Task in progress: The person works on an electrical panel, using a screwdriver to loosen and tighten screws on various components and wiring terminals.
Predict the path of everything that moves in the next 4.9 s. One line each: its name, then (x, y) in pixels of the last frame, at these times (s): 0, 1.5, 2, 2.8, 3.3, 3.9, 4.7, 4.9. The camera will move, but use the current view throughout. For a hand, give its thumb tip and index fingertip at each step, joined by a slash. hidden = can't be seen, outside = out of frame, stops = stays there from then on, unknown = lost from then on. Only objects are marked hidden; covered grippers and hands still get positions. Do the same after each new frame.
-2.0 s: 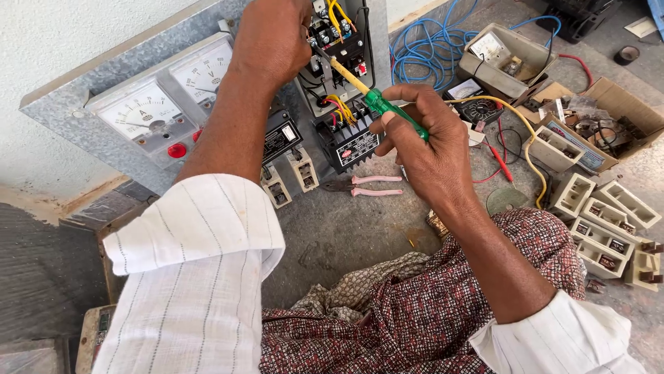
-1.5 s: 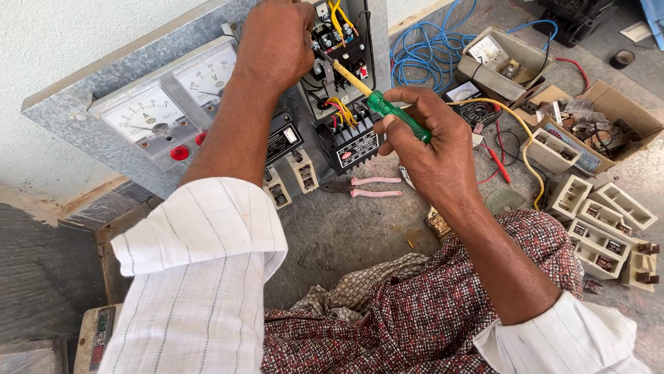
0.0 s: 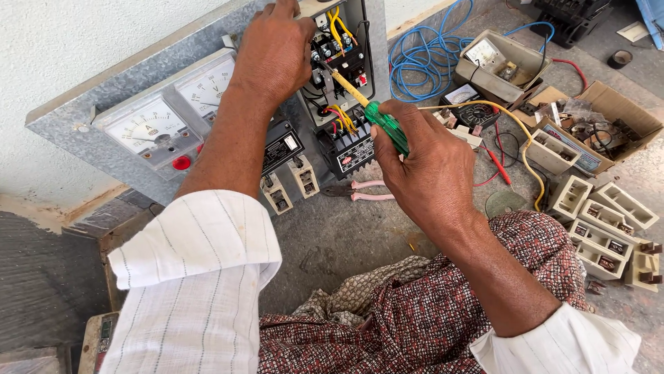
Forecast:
left hand: (297, 49)/(305, 40) (299, 48)/(308, 44) (299, 49)/(308, 45) (306, 56)/(314, 44) (323, 68)/(314, 44) (321, 74)/(314, 45) stops
right hand: (375, 131)/(385, 108) (373, 132)/(389, 114) (372, 131)/(392, 111) (374, 121)/(395, 113) (375, 121)/(398, 96) (376, 120)/(398, 114) (374, 110)/(400, 108) (367, 115)/(390, 98)

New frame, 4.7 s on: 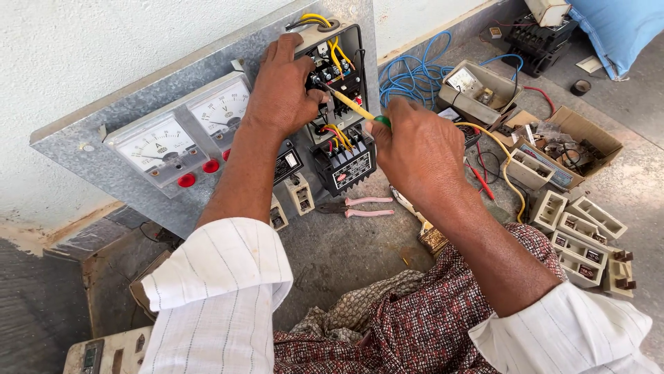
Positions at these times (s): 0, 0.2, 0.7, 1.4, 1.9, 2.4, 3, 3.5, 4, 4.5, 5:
right hand: (373, 128)/(395, 128) (366, 133)/(387, 119) (363, 130)/(389, 111) (365, 119)/(388, 121) (368, 136)/(390, 115) (365, 138)/(390, 112) (367, 131)/(379, 123) (369, 136)/(376, 122) (366, 137)/(372, 120) (368, 137)/(385, 118) (369, 129)/(392, 122)

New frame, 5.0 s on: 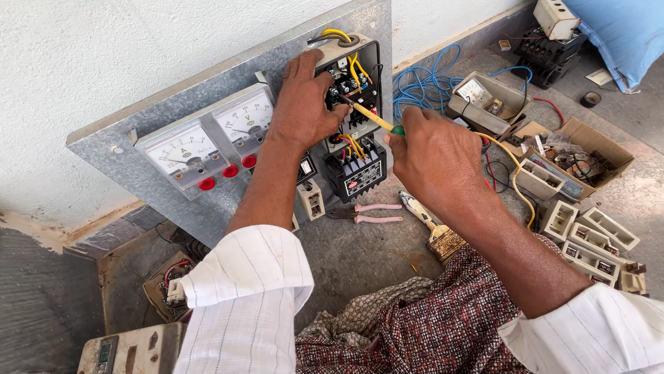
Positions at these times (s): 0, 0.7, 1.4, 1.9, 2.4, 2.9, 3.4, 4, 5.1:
right hand: (389, 140)/(411, 133) (382, 145)/(400, 125) (383, 136)/(401, 140) (380, 147)/(406, 133) (384, 150)/(406, 131) (388, 147)/(398, 134) (379, 142)/(387, 125) (389, 145)/(396, 132) (390, 134)/(398, 126)

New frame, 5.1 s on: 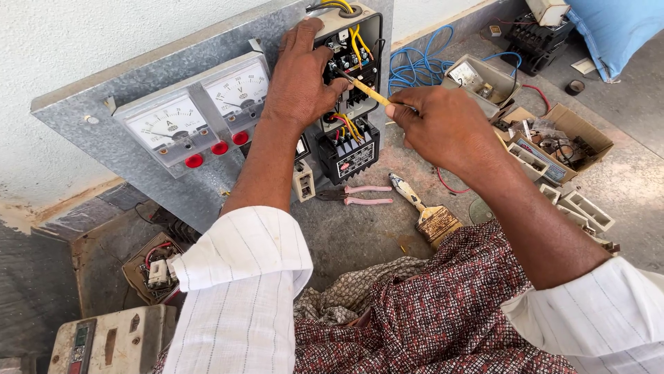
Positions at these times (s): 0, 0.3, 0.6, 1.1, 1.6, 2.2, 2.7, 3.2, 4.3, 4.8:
left hand: (348, 87)/(329, 57) (348, 88)/(331, 58) (347, 88)/(329, 59) (345, 86)/(330, 58) (344, 86)/(330, 54) (345, 85)/(329, 56) (346, 86)/(331, 57) (353, 82)/(335, 55) (338, 53)/(359, 40) (324, 56)/(346, 32)
right hand: (389, 111)/(397, 104) (390, 122)/(409, 105) (387, 110)/(399, 112) (388, 113)/(405, 111) (380, 119)/(404, 120) (379, 117)/(400, 117) (400, 121)/(401, 101) (385, 118)/(402, 115) (385, 125)/(392, 123) (386, 125)/(393, 125)

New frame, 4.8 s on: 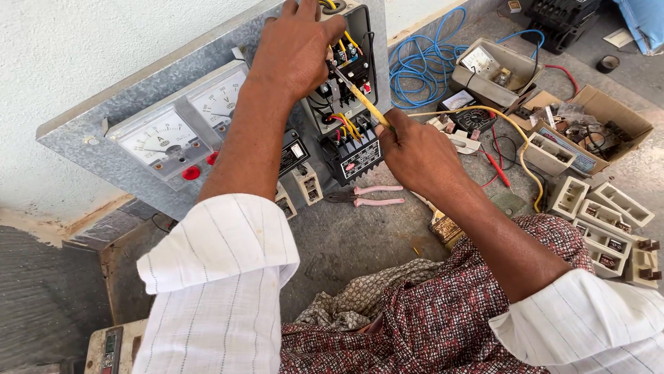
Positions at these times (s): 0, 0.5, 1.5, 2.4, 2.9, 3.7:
left hand: (315, 62)/(335, 34) (313, 54)/(336, 30) (322, 49)/(335, 30) (316, 46)/(335, 27) (315, 46)/(336, 29) (311, 46)/(338, 21)

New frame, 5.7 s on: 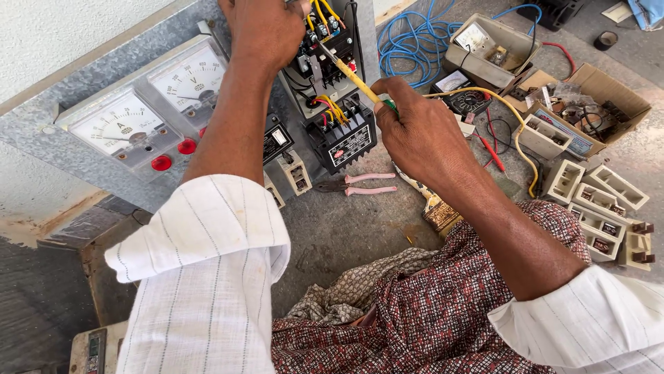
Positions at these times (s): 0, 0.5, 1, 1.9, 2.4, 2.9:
right hand: (379, 105)/(380, 90) (380, 116)/(392, 93) (363, 104)/(373, 103) (377, 106)/(388, 115) (374, 106)/(395, 109) (377, 107)/(399, 93)

